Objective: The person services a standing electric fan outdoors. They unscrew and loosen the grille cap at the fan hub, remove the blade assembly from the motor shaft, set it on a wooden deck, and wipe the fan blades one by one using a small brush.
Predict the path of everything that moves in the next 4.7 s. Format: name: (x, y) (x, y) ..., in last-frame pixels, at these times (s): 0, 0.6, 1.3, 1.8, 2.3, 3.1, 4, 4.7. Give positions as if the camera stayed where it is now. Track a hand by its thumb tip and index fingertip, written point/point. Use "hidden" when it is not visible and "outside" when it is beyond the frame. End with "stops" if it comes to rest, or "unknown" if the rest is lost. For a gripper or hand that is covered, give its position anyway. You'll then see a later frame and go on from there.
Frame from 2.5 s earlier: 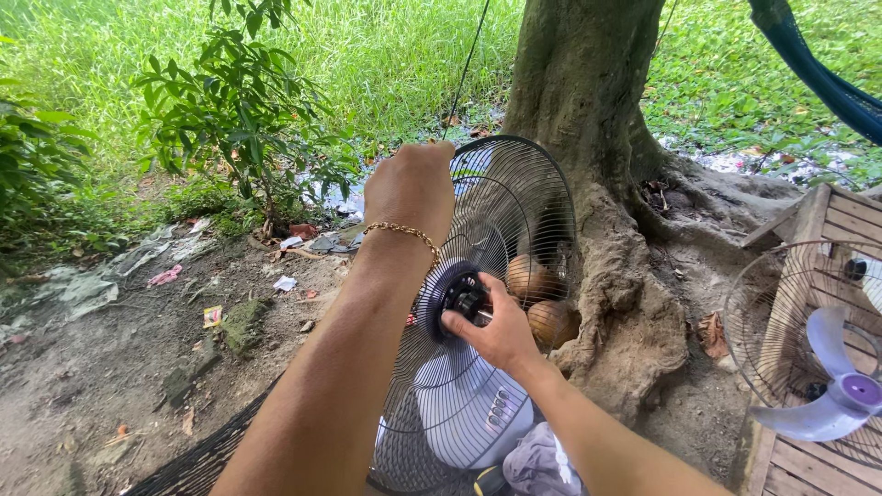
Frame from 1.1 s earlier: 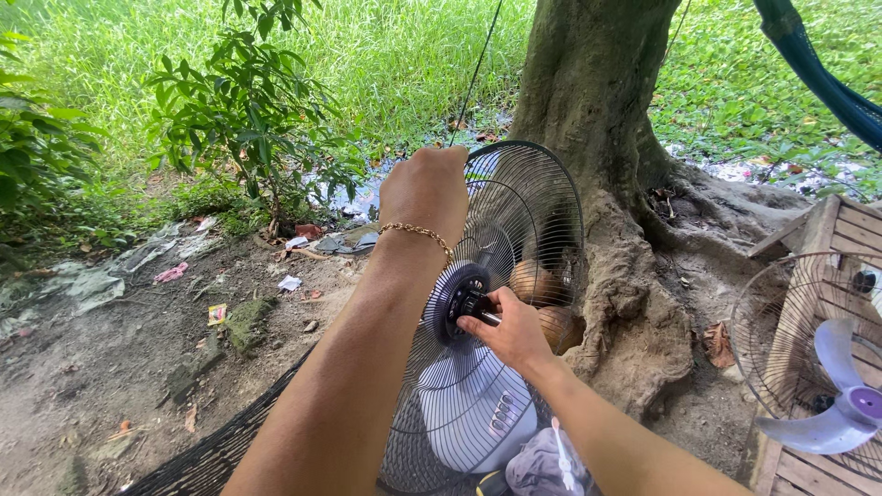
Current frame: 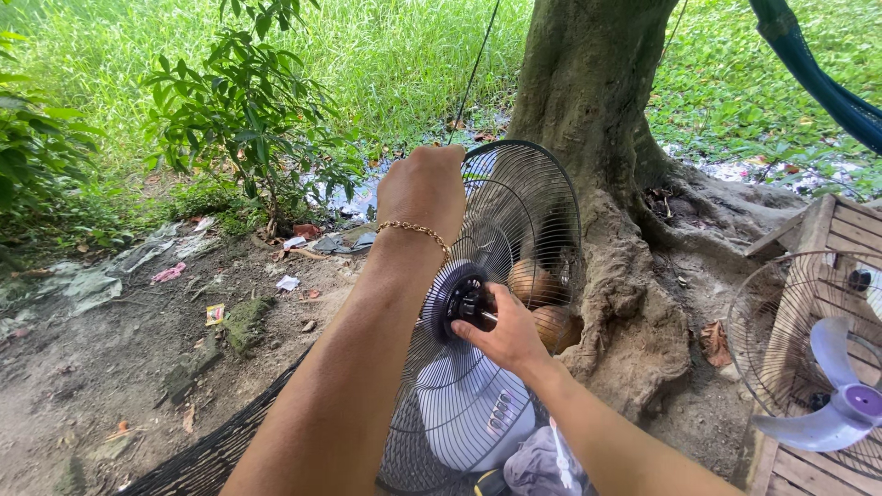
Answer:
left hand: (443, 174)/(452, 171) (442, 172)/(450, 171) (440, 172)/(449, 171) (443, 173)/(448, 174) (483, 216)/(528, 172) (463, 316)/(453, 285) (459, 315)/(451, 286) (463, 325)/(465, 281)

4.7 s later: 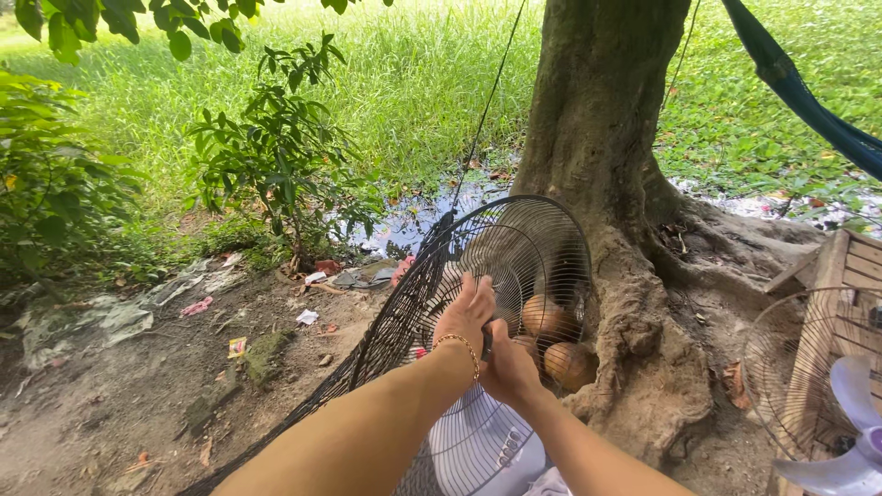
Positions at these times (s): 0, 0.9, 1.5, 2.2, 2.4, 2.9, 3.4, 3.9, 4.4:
black wire rear fan grille: (471, 349) (470, 342) (469, 340) (467, 333) (468, 326) (471, 319) (480, 328) stops
left hand: (473, 359)/(475, 316) (468, 333)/(472, 314) (460, 329)/(467, 324) (458, 330)/(467, 317) (460, 330)/(467, 313) (466, 343)/(477, 317) (510, 317)/(510, 281) (486, 321)/(474, 309) (473, 336)/(466, 310)
right hand: (466, 355)/(490, 328) (469, 341)/(500, 336) (465, 348)/(488, 335) (466, 344)/(487, 318) (463, 336)/(493, 305) (471, 346)/(492, 312) (478, 360)/(483, 309) (492, 346)/(489, 334) (478, 347)/(491, 318)

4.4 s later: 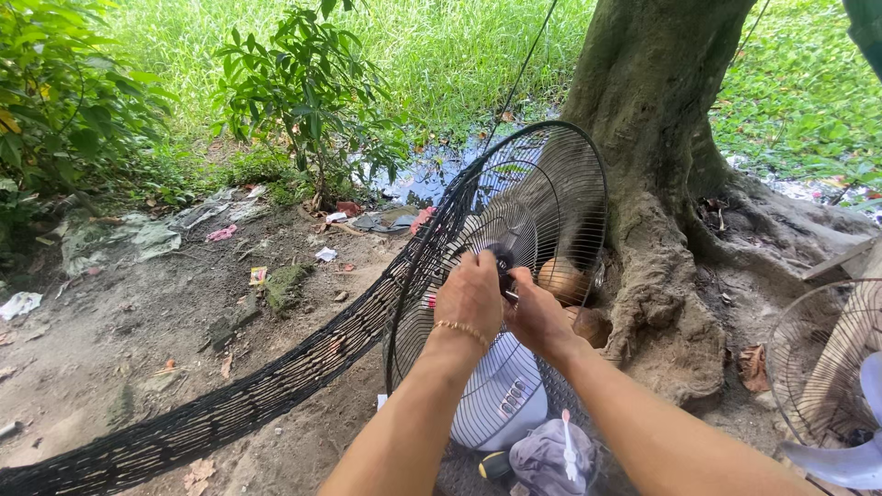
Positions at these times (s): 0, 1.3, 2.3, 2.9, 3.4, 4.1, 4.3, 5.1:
left hand: (493, 287)/(488, 260) (473, 290)/(481, 237) (485, 283)/(491, 249) (480, 272)/(484, 259) (481, 284)/(484, 238) (468, 258)/(482, 210) (474, 257)/(480, 205) (496, 256)/(488, 205)
right hand: (496, 299)/(512, 272) (489, 311)/(507, 263) (488, 293)/(512, 279) (483, 308)/(503, 264) (485, 298)/(510, 272) (477, 294)/(511, 264) (476, 297)/(509, 260) (490, 300)/(517, 259)

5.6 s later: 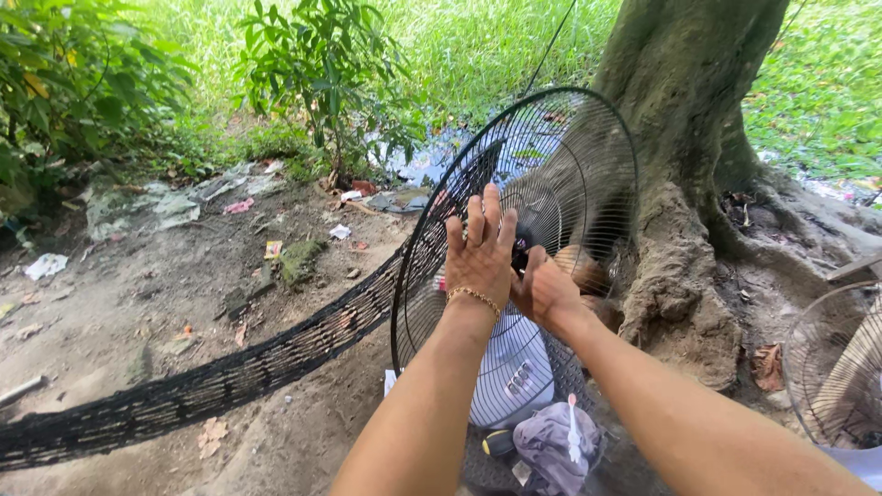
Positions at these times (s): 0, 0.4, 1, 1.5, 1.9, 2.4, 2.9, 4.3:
left hand: (503, 257)/(506, 210) (504, 254)/(504, 228) (497, 254)/(500, 201) (515, 250)/(503, 205) (497, 252)/(501, 206) (494, 255)/(501, 207) (508, 251)/(501, 206) (517, 254)/(516, 210)
right hand: (506, 274)/(506, 260) (509, 263)/(518, 253) (504, 266)/(530, 252) (514, 255)/(519, 245) (506, 257)/(526, 243) (503, 273)/(533, 266) (517, 245)/(507, 285) (516, 280)/(532, 263)

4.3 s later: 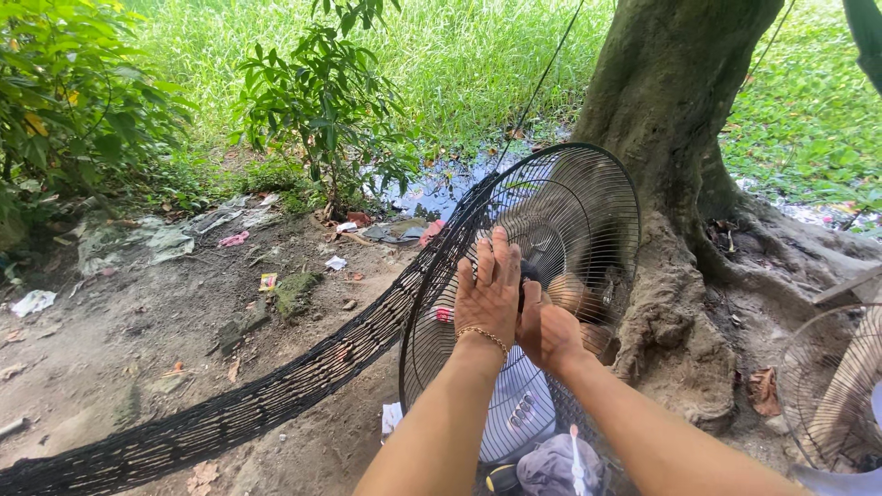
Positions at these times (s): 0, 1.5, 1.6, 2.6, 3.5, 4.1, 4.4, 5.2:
black wire rear fan grille: (518, 296) (530, 306) (532, 306) (533, 316) (522, 314) (528, 319) (515, 310) (494, 304)
black plastic grille lock nut: (525, 293) (541, 297) (542, 296) (547, 309) (541, 304) (551, 306) (539, 307) (508, 310)
left hand: (514, 285)/(511, 243) (521, 288)/(526, 251) (521, 296)/(526, 258) (542, 306)/(535, 259) (529, 301)/(524, 259) (539, 308)/(533, 266) (551, 318)/(559, 282) (569, 357)/(550, 337)
right hand: (514, 310)/(528, 293) (527, 320)/(524, 296) (532, 320)/(544, 320) (542, 304)/(548, 329) (533, 297)/(537, 328) (543, 306)/(544, 335) (547, 323)/(525, 331) (574, 350)/(561, 362)

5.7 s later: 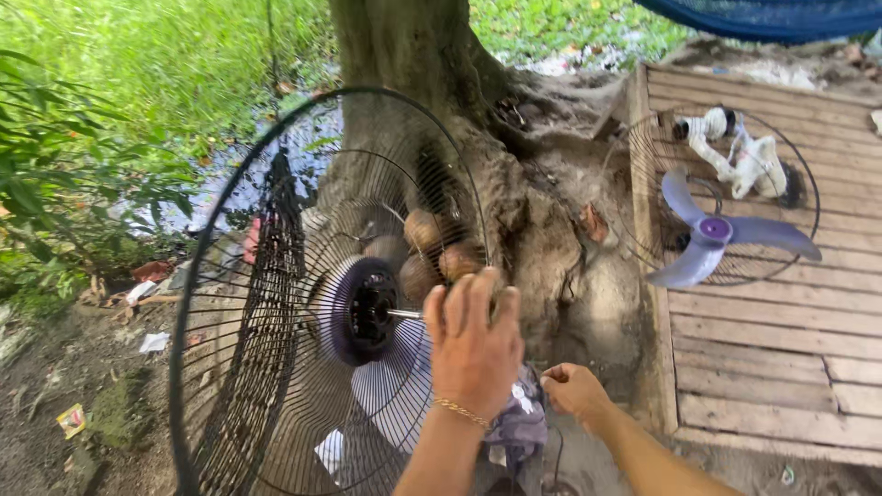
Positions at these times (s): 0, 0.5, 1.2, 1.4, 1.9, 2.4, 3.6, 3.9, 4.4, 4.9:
white toothbrush: (522, 394) (552, 365) (583, 333) (646, 275) (681, 253) (710, 226) (857, 136) outside outside outside
purple three-blade fan propeller: (712, 230) (712, 230) (712, 230) (712, 230) (712, 230) (711, 213) (740, 171) (773, 185) (832, 214) (822, 252)
left hand: (511, 332)/(509, 295) (539, 362)/(531, 334) (562, 356)/(549, 324) (583, 340)/(567, 316) (622, 293)/(597, 277) (676, 232)/(624, 235) (731, 180)/(700, 159) (758, 195)/(731, 169) (805, 225)/(756, 201) (793, 260)/(763, 237)
right hand: (538, 376)/(539, 376) (502, 404)/(503, 383) (569, 359)/(571, 348) (632, 316)/(627, 310) (648, 285)/(649, 285) (653, 286)/(648, 283) (795, 190)/(788, 191) (833, 182)/(809, 180) (880, 188)/(871, 199) (830, 225)/(830, 235)

